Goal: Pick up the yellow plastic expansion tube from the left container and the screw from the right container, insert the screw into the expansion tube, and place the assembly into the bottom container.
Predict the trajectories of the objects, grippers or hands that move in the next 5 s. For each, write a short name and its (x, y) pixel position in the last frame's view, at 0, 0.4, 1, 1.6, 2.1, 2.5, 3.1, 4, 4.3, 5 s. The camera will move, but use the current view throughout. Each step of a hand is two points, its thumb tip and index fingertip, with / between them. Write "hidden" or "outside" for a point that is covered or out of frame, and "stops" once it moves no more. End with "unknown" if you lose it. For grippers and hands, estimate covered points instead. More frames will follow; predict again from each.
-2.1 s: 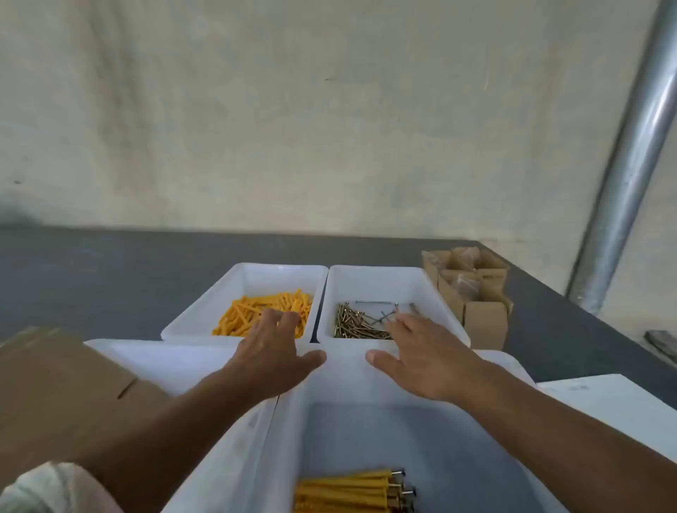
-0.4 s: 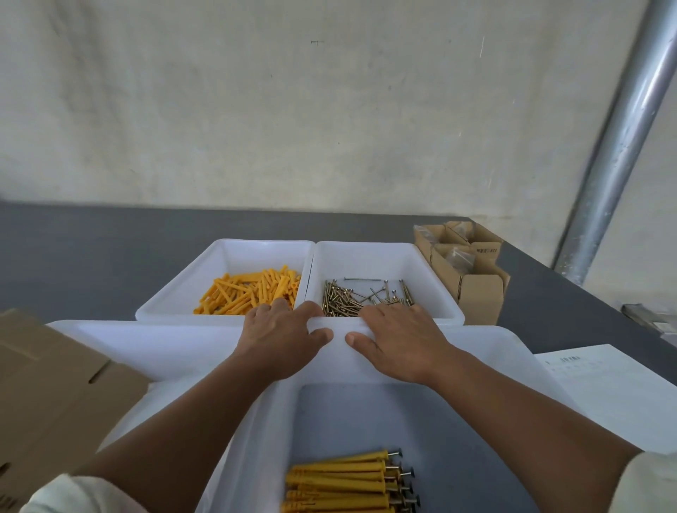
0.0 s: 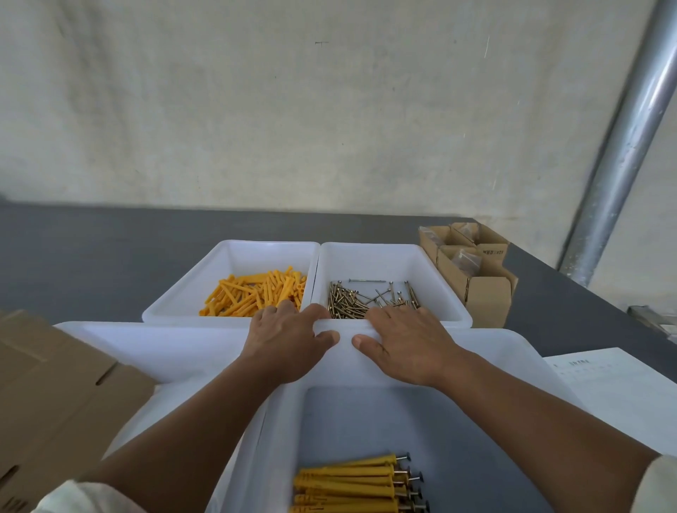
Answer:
left hand: (336, 325)/(328, 307) (335, 325)/(329, 309) (337, 325)/(329, 307) (336, 325)/(328, 307) (335, 323)/(327, 304) (335, 323)/(327, 304) (335, 324)/(327, 304) (273, 297)/(273, 301) (262, 302)/(264, 298) (306, 305)/(286, 283)
right hand: (356, 333)/(368, 326) (355, 334)/(371, 328) (355, 333)/(368, 326) (355, 333)/(368, 326) (356, 332)/(367, 326) (355, 332)/(368, 327) (356, 335)/(363, 320) (390, 301)/(396, 302) (401, 314)/(395, 320) (402, 308)/(400, 315)

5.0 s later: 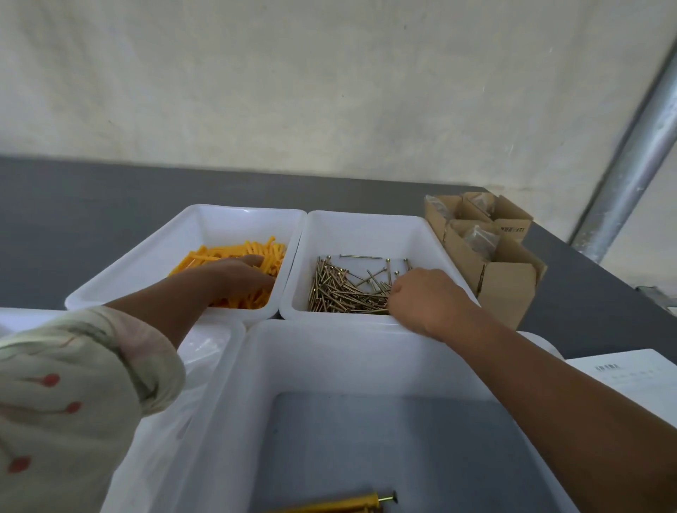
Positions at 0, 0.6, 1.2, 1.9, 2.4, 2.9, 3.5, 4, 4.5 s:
yellow plastic expansion tube: hidden hidden hidden (301, 295) (312, 314) (316, 315) (320, 319) (330, 333) (311, 397)
long metal screw: hidden hidden hidden (364, 288) (360, 280) (363, 288) (347, 307) (355, 320) hidden
left hand: (283, 287)/(263, 259) (238, 287)/(255, 275) (262, 264)/(265, 242) (307, 300)/(317, 300) (315, 315)/(337, 311) (322, 314)/(339, 294) (323, 322)/(316, 320) (332, 336)/(320, 339) (287, 311)/(299, 300)
right hand: (399, 296)/(396, 303) (393, 278)/(405, 303) (395, 268)/(403, 285) (390, 254)/(387, 270) (395, 245)/(395, 261) (389, 254)/(389, 269) (351, 292)/(361, 310) (331, 340)/(336, 333) (353, 405)/(355, 411)

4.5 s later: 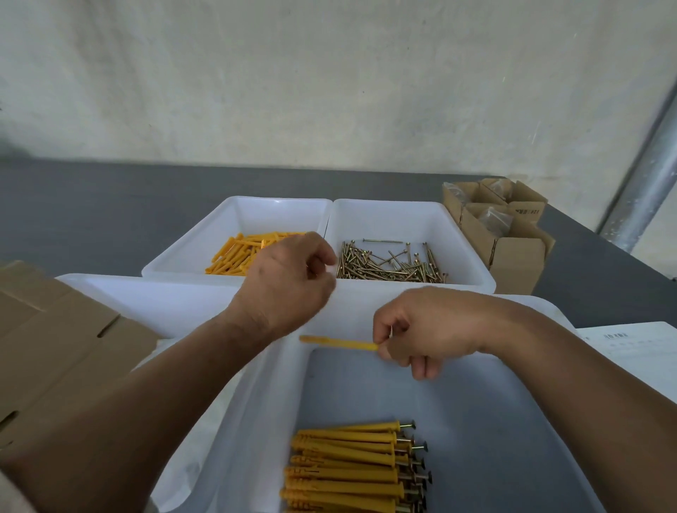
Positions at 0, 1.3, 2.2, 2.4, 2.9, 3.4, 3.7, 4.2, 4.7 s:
yellow plastic expansion tube: (344, 343) (353, 414) stops
yellow plastic expansion tube: hidden hidden hidden hidden (275, 228) (281, 250) (283, 253) (291, 254) (296, 250)
long metal screw: hidden hidden hidden hidden hidden (368, 259) (351, 260) stops
left hand: (323, 273)/(333, 264) (285, 262)/(279, 281) (299, 269)/(295, 271) (298, 261)/(295, 271) (270, 215)/(280, 234) (267, 231)/(271, 234) (269, 233)/(264, 229) (277, 236)/(270, 234) (281, 234)/(275, 237)
right hand: (378, 350)/(381, 354) (380, 254)/(380, 268) (407, 275)/(402, 271) (404, 278)/(406, 278) (412, 263)/(408, 264) (405, 258)/(394, 248) (389, 258)/(380, 248) (386, 258)/(378, 249) (383, 270)/(372, 260)

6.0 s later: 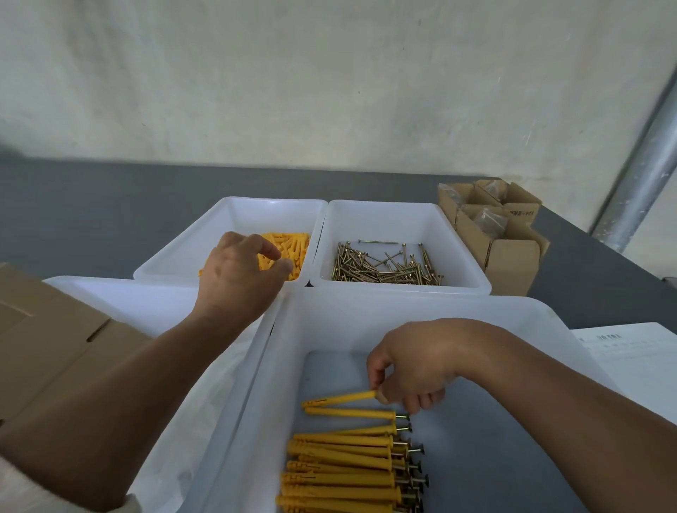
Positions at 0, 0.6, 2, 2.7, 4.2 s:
yellow plastic expansion tube: hidden hidden (274, 251) hidden (353, 308)
long metal screw: hidden hidden (367, 250) (389, 255) (370, 307)
left hand: (287, 258)/(279, 256) (298, 266)/(291, 287) (275, 250)/(283, 243) (319, 259)/(328, 262) (350, 305)/(348, 278)
right hand: (378, 394)/(379, 394) (363, 282)/(368, 298) (364, 224)/(354, 227) (392, 251)/(368, 234) (345, 313)/(343, 308)

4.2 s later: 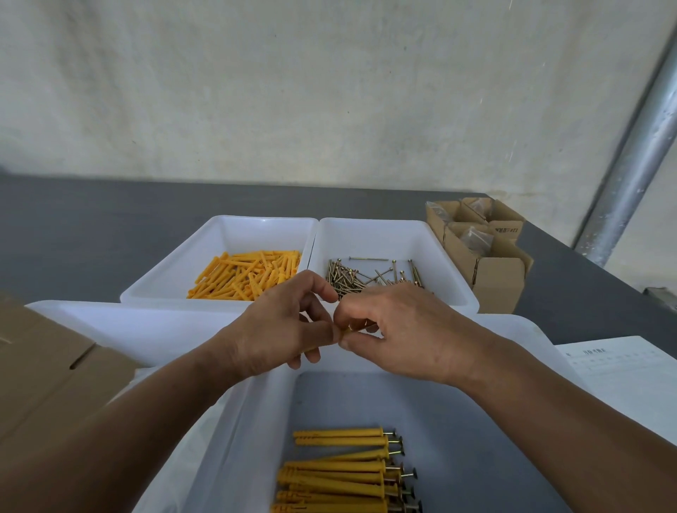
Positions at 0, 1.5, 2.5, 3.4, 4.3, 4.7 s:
yellow plastic expansion tube: (344, 329) (343, 418) stops
long metal screw: (361, 328) (392, 425) stops
long metal screw: hidden hidden hidden (350, 293) (384, 286) (383, 287)
left hand: (341, 327)/(339, 299) (293, 283)/(283, 268) (300, 287)/(307, 273) (300, 288)/(304, 275) (237, 272)/(241, 257) (258, 283)/(266, 285)
right hand: (336, 336)/(334, 330) (362, 287)/(359, 300) (334, 274)/(344, 270) (349, 293)/(338, 289) (394, 273)/(378, 276) (390, 276)/(376, 280)

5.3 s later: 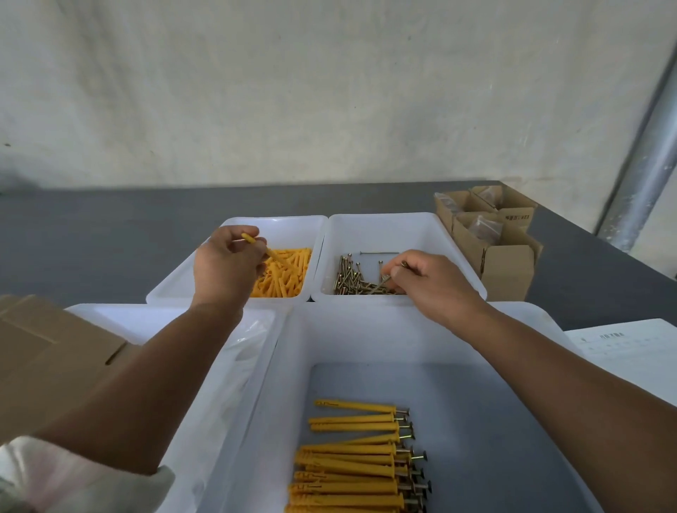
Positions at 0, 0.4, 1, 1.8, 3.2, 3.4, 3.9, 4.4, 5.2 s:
yellow plastic expansion tube: (261, 248) (295, 265) (303, 270) (312, 273) (358, 395) stops
long metal screw: (389, 276) (375, 262) (365, 264) (358, 282) hidden (408, 404) stops
left hand: (258, 244)/(258, 233) (271, 263)/(269, 256) (284, 265)/(287, 260) (289, 267)/(288, 260) (291, 268)/(295, 266) (297, 270)/(293, 274) (311, 275)/(300, 302) (301, 277)/(289, 303) (304, 280)/(301, 300)
right hand: (396, 267)/(381, 271) (398, 258)/(385, 254) (387, 259)/(372, 256) (375, 285)/(361, 280) (394, 393)/(390, 393) (391, 389)/(395, 395) (385, 274)/(384, 285) (385, 285)/(398, 286) (401, 269)/(400, 271)

